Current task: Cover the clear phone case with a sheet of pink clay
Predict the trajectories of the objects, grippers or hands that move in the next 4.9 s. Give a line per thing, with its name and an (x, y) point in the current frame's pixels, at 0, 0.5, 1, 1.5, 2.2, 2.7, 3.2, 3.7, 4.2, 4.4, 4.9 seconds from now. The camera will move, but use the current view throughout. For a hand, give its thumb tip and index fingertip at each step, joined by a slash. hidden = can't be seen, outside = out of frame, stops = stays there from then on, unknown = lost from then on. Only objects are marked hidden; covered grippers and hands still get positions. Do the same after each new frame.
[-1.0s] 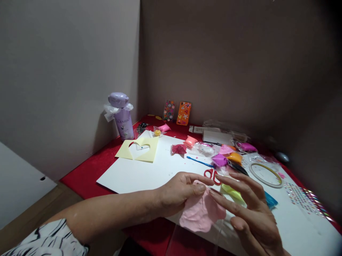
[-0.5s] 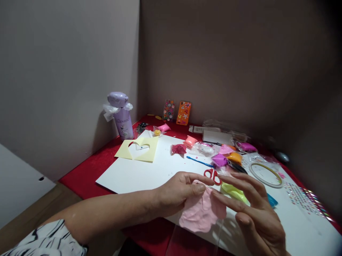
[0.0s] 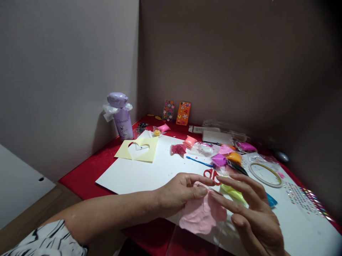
clear phone case: (196, 235) (195, 240) (196, 235) (192, 233) (195, 227) (191, 230) (194, 223) (188, 221) (188, 216) (189, 213) (195, 214)
pink clay sheet: (203, 211) (204, 215) (203, 209) (198, 205) (198, 200) (197, 203) (197, 197) (193, 196) (191, 191) (191, 189) (200, 190)
left hand: (213, 193)/(217, 184) (216, 202)/(220, 189) (214, 196)/(215, 182) (208, 191)/(210, 182) (205, 185)/(204, 172) (204, 183)/(206, 177) (200, 176)/(201, 170) (198, 174)/(199, 168) (194, 171)/(195, 166) (192, 168)/(194, 163) (199, 170)/(203, 167)
right hand: (234, 216)/(215, 193) (233, 220)/(214, 190) (237, 219)/(217, 192) (221, 227)/(204, 198) (228, 228)/(207, 199) (214, 235)/(197, 203) (223, 232)/(204, 201) (219, 220)/(204, 193) (212, 234)/(197, 200) (219, 233)/(202, 204) (218, 194)/(216, 199)

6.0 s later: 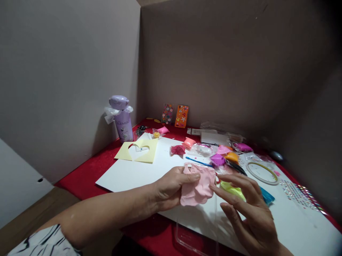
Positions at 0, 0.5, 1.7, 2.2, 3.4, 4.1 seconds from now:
clear phone case: (197, 211) (198, 211) (198, 218) (200, 217) (197, 217) (196, 219)
pink clay sheet: (198, 185) (198, 186) (201, 192) (202, 191) (200, 190) (198, 192)
left hand: (203, 177)/(212, 176) (205, 177)/(209, 176) (211, 185)/(210, 186) (211, 184)/(211, 184) (210, 183)/(207, 183) (208, 185)/(210, 183)
right hand: (225, 202)/(213, 187) (225, 197)/(216, 185) (229, 194)/(220, 181) (233, 202)/(221, 187) (232, 215)/(216, 193) (238, 240)/(209, 209)

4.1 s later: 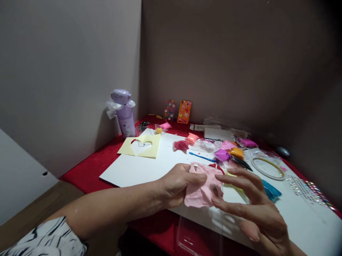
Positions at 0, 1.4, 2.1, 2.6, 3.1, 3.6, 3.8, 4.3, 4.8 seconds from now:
clear phone case: (202, 212) (204, 198) (204, 205) (204, 203) (203, 206) (202, 204) (203, 206) stops
pink clay sheet: (204, 186) (208, 170) (210, 176) (209, 174) (209, 176) (208, 174) (209, 176) stops
left hand: (215, 178)/(216, 177) (220, 188)/(217, 183) (226, 199)/(218, 194) (222, 196)/(220, 189) (227, 198)/(217, 196) (225, 194)/(216, 193) (225, 196)/(217, 193) (226, 202)/(220, 196) (226, 201)/(219, 194)
right hand: (248, 233)/(215, 202) (227, 184)/(218, 191) (218, 186)/(223, 203) (221, 188)/(220, 197) (222, 186)/(221, 202) (224, 186)/(223, 202) (219, 188)/(222, 201) (226, 182)/(221, 201) (222, 187)/(221, 197)

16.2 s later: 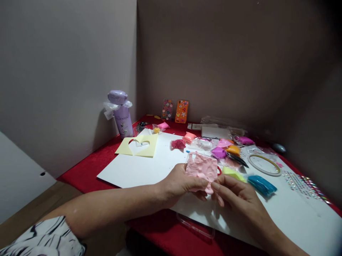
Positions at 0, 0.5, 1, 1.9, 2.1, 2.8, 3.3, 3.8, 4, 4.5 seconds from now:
clear phone case: (199, 198) (200, 199) (199, 199) (199, 200) (199, 199) (196, 191) (197, 193) (198, 192) (196, 186) (195, 185)
pink clay sheet: (202, 171) (202, 171) (201, 171) (202, 171) (202, 172) (199, 166) (201, 168) (200, 168) (198, 162) (196, 160)
left hand: (217, 185)/(211, 184) (217, 184)/(211, 182) (214, 185)/(211, 182) (216, 187)/(210, 184) (216, 186)/(209, 183) (210, 178)/(209, 176) (209, 178)/(208, 177) (211, 175)/(209, 177) (210, 170)/(208, 175) (207, 169)/(206, 173)
right hand: (212, 183)/(220, 200) (217, 178)/(219, 197) (215, 180)/(214, 193) (215, 180)/(216, 192) (217, 179)/(218, 191) (215, 179)/(215, 191) (217, 179)/(215, 186) (217, 177)/(215, 186) (226, 178)/(221, 174) (225, 189)/(216, 171)

